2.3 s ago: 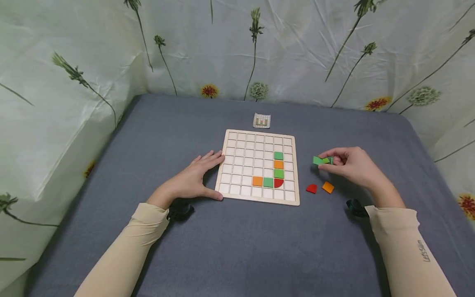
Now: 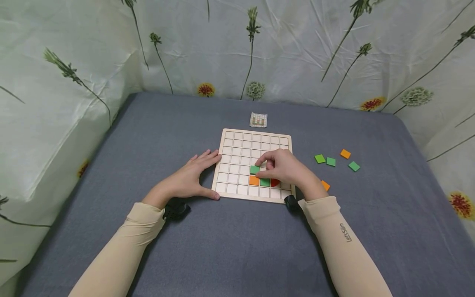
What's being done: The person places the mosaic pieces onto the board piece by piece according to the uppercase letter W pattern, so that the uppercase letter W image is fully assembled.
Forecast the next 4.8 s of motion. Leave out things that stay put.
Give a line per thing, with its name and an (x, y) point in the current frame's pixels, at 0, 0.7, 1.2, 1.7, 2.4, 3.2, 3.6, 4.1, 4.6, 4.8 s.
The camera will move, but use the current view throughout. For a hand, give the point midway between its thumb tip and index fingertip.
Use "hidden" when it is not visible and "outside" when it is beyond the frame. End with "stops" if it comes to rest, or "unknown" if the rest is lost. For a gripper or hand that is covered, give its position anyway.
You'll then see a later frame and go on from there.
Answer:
right hand: (254, 173) (254, 173) (254, 173) (267, 166) (346, 147) (347, 155) stops

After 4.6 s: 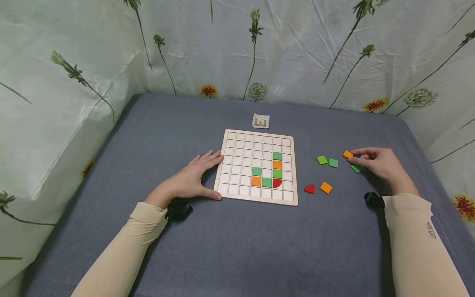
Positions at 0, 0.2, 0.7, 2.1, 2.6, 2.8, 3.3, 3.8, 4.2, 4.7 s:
orange square tile: (348, 154) (348, 154) (345, 148) (285, 147) (267, 155) (262, 161) (258, 163) stops
right hand: (350, 157) (350, 156) (346, 151) (286, 150) (266, 159) (262, 163) (258, 165) stops

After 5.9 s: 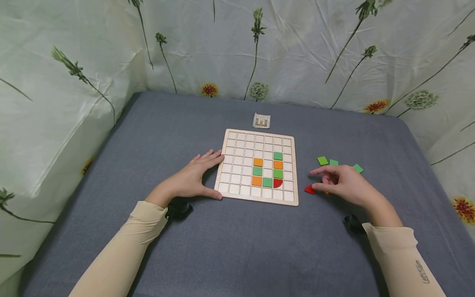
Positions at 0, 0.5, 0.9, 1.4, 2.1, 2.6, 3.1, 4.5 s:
green square tile: (334, 163) (334, 163) (334, 163) (334, 163) (333, 164) (332, 162) (313, 159) (247, 177)
right hand: (311, 182) (323, 190) (333, 180) (338, 170) (335, 167) (335, 165) (316, 164) (248, 180)

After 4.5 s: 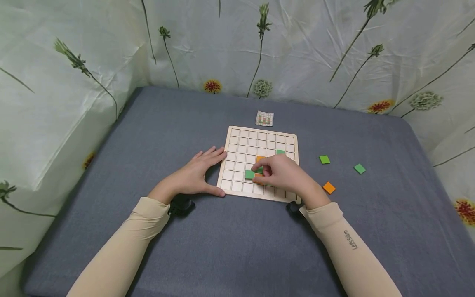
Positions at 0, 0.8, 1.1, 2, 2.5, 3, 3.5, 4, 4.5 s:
right hand: (251, 178) (251, 181) (253, 180) (308, 182) (315, 191) stops

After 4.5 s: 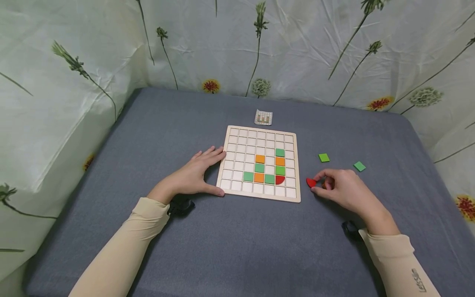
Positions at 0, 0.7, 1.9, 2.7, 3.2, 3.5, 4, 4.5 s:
red quarter-circle tile: (311, 182) (292, 171) (241, 174) stops
right hand: (313, 187) (295, 176) (241, 178) (238, 177) (237, 177) (238, 177) (250, 173) (295, 157)

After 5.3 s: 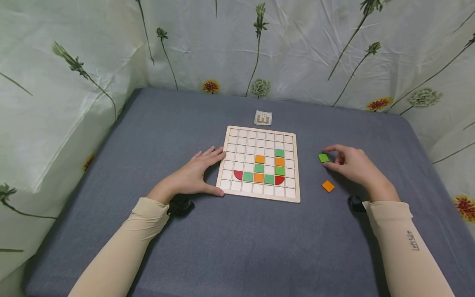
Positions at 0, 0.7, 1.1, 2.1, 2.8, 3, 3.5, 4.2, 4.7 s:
lime green square tile: (324, 158) (323, 158) (322, 158) (281, 148) (253, 158) (247, 160) (240, 165) stops
right hand: (322, 159) (325, 160) (324, 160) (282, 151) (253, 161) (247, 163) (240, 167) stops

